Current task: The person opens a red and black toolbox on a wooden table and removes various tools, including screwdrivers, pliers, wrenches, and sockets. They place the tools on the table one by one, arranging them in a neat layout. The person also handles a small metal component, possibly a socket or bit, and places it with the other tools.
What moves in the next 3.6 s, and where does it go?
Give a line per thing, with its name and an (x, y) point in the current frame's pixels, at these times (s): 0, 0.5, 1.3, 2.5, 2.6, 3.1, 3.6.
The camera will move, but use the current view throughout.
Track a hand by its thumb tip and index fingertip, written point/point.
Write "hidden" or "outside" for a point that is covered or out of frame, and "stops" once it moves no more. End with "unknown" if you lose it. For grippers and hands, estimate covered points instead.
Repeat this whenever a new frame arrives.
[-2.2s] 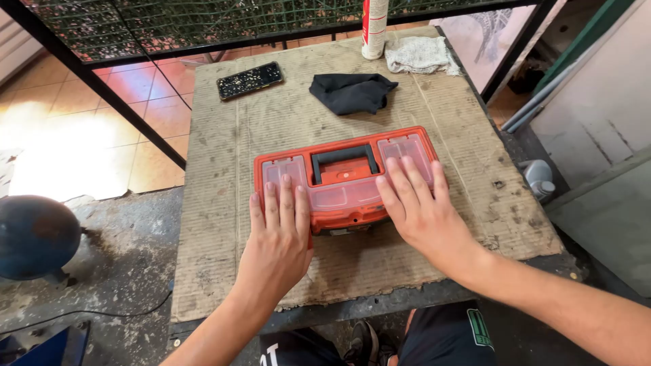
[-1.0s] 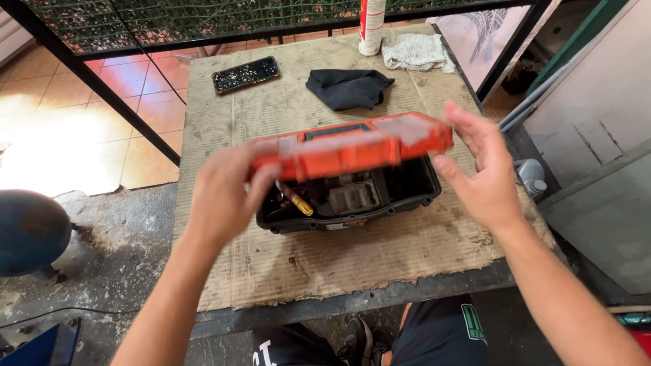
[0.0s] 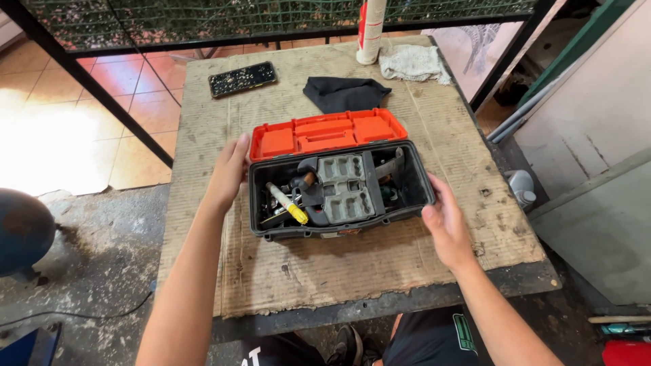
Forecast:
red and black toolbox: (338, 178) (337, 168) (301, 174) (303, 180) (299, 182) (306, 178) (306, 175)
gray and black plastic holder: (344, 189) (344, 189) (344, 189) (302, 178) (313, 163) (419, 121) (400, 137)
left hand: (246, 137)/(252, 146) (258, 161)/(244, 133) (225, 158)/(219, 131) (218, 162)/(221, 147) stops
right hand: (425, 209)/(427, 177) (422, 216)/(429, 177) (363, 195)/(360, 171) (340, 183)/(338, 158) (352, 171)/(350, 143) (437, 130)/(447, 117) (452, 153)/(460, 141)

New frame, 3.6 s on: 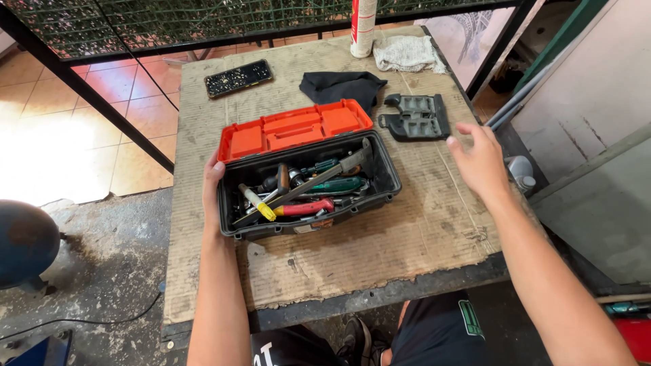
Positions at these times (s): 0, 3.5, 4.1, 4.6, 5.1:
red and black toolbox: (305, 171) (278, 108) stops
steel caliper: (307, 185) (307, 185) (307, 185) (307, 185) (304, 146)
yellow-capped paint marker: (257, 202) (257, 202) (257, 202) (257, 202) (266, 159)

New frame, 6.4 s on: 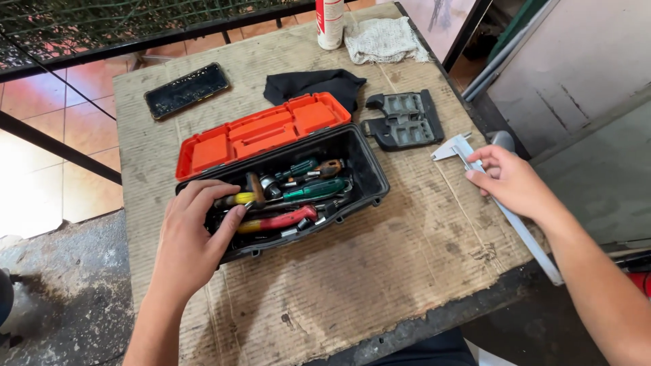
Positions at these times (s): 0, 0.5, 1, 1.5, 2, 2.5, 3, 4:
steel caliper: (498, 201) (455, 171) (393, 211) stops
yellow-capped paint marker: (234, 199) (192, 202) (192, 202) (192, 202) (189, 147) (309, 234) (327, 235) (321, 237)
long green screwdriver: (291, 194) (291, 194) (281, 180) (275, 164) (315, 130) (336, 132) (314, 160) (177, 275)
shorter green screwdriver: (291, 171) (291, 171) (291, 171) (291, 171) (291, 171) (291, 171) (291, 171) (282, 149)
left hand: (241, 208)/(238, 191) (269, 249)/(251, 246) (259, 232)/(252, 226) (240, 208)/(232, 199) (218, 161)/(214, 150) (320, 244)/(321, 229) (344, 244)/(345, 237) (189, 278)/(173, 271)
right hand: (470, 173)/(468, 162) (451, 160)/(448, 145) (330, 175)/(328, 157) (325, 156)/(324, 137) (378, 92)/(371, 88) (396, 107)/(387, 101) (383, 141)/(380, 124) (309, 158)/(298, 134)

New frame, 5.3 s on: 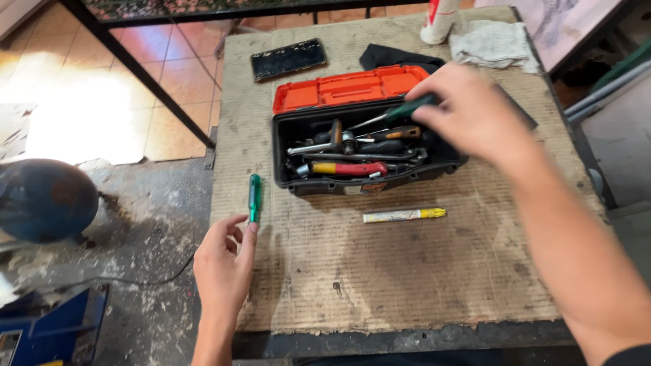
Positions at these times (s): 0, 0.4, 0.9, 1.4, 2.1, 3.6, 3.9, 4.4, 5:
long green screwdriver: (252, 219) (253, 208) (253, 208) (253, 208) (251, 201) hidden (251, 232) stops
shorter green screwdriver: (392, 114) (359, 195) (267, 219) (258, 210) (258, 207) hidden (257, 218) stops
T-handle driver: (335, 136) (335, 136) (335, 136) (335, 136) (341, 141) (534, 209) (525, 200) stops
chrome ratchet wrench: (320, 147) (320, 147) (320, 147) (320, 147) (320, 147) (341, 140) (338, 139) (285, 252) (280, 240)
left hand: (252, 228)/(248, 219) (315, 236)/(308, 211) (273, 233)/(267, 235) (261, 214)/(250, 208) (271, 209)/(255, 198) (333, 147)/(337, 131) (321, 158)/(335, 126) (283, 246)/(288, 253) (264, 215)/(286, 210)
right hand: (415, 112)/(410, 99) (375, 155)/(359, 127) (355, 182)/(341, 150) (380, 147)/(369, 133) (343, 155)/(341, 131) (467, 190)/(459, 178) (470, 191)/(462, 181) (467, 197)/(459, 186) (424, 145)/(414, 133)

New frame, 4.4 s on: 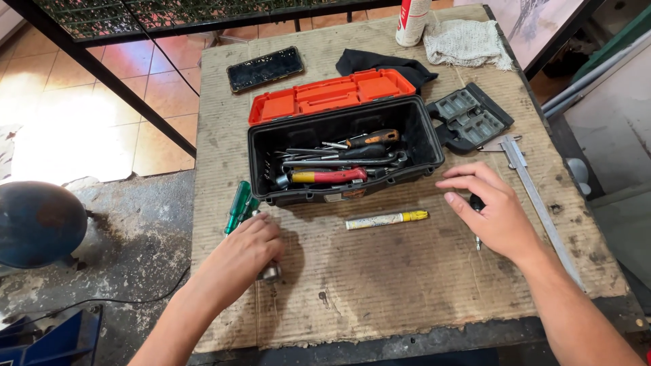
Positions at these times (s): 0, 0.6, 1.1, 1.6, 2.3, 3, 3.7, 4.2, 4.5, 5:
black bit holder strip: hidden hidden hidden hidden (312, 154) (327, 143) (332, 153) (441, 200) (440, 192) (441, 193)
left hand: (268, 256)/(273, 263) (245, 228)/(267, 221) (275, 179)/(273, 162) (265, 161)/(274, 150) (296, 169)/(314, 127) (316, 155)/(319, 132) (325, 165)/(326, 137) (314, 166)/(320, 153) (352, 163)/(356, 140) (358, 160)/(355, 147)
right hand: (448, 196)/(439, 186) (398, 148)/(388, 137) (339, 151)/(332, 142) (353, 151)/(339, 139) (328, 166)/(313, 137) (329, 150)/(319, 136) (346, 159)/(338, 145) (455, 203)/(449, 188) (451, 186)/(446, 172) (452, 186)/(448, 178)

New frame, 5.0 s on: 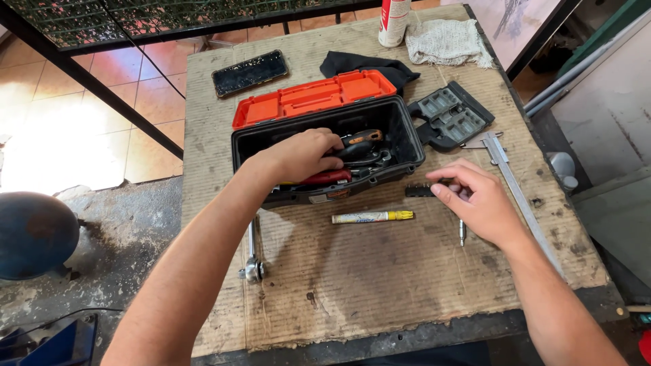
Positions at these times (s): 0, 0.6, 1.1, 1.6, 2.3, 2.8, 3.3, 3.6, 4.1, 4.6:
black-handled bit driver: (348, 151) (344, 115) (389, 137) (460, 157) (484, 171) (464, 173) stops
small metal bit: hidden hidden hidden hidden (462, 168) (477, 204) (480, 207) (478, 202) (478, 204) hidden
steel pincer pliers: (358, 162) (358, 162) (358, 162) (358, 162) (358, 162) (358, 162) (358, 162) (350, 160) (343, 144) (171, 229)
left hand: (342, 162)/(340, 150) (334, 134)/(342, 122) (368, 149)/(374, 131) (378, 158)/(381, 149) (468, 177)/(473, 167) (327, 151)/(332, 135) (309, 173)/(311, 156) (328, 177)/(312, 165) (302, 171)/(293, 143) (186, 263)/(166, 244)
right hand: (435, 186)/(430, 178) (438, 184)/(434, 177) (447, 168)/(449, 145) (461, 164)/(457, 150) (462, 182)/(465, 159) (491, 212)/(494, 199) (492, 219)/(485, 207) (479, 221)/(474, 209) (479, 221)/(470, 212) (473, 222)/(466, 211)

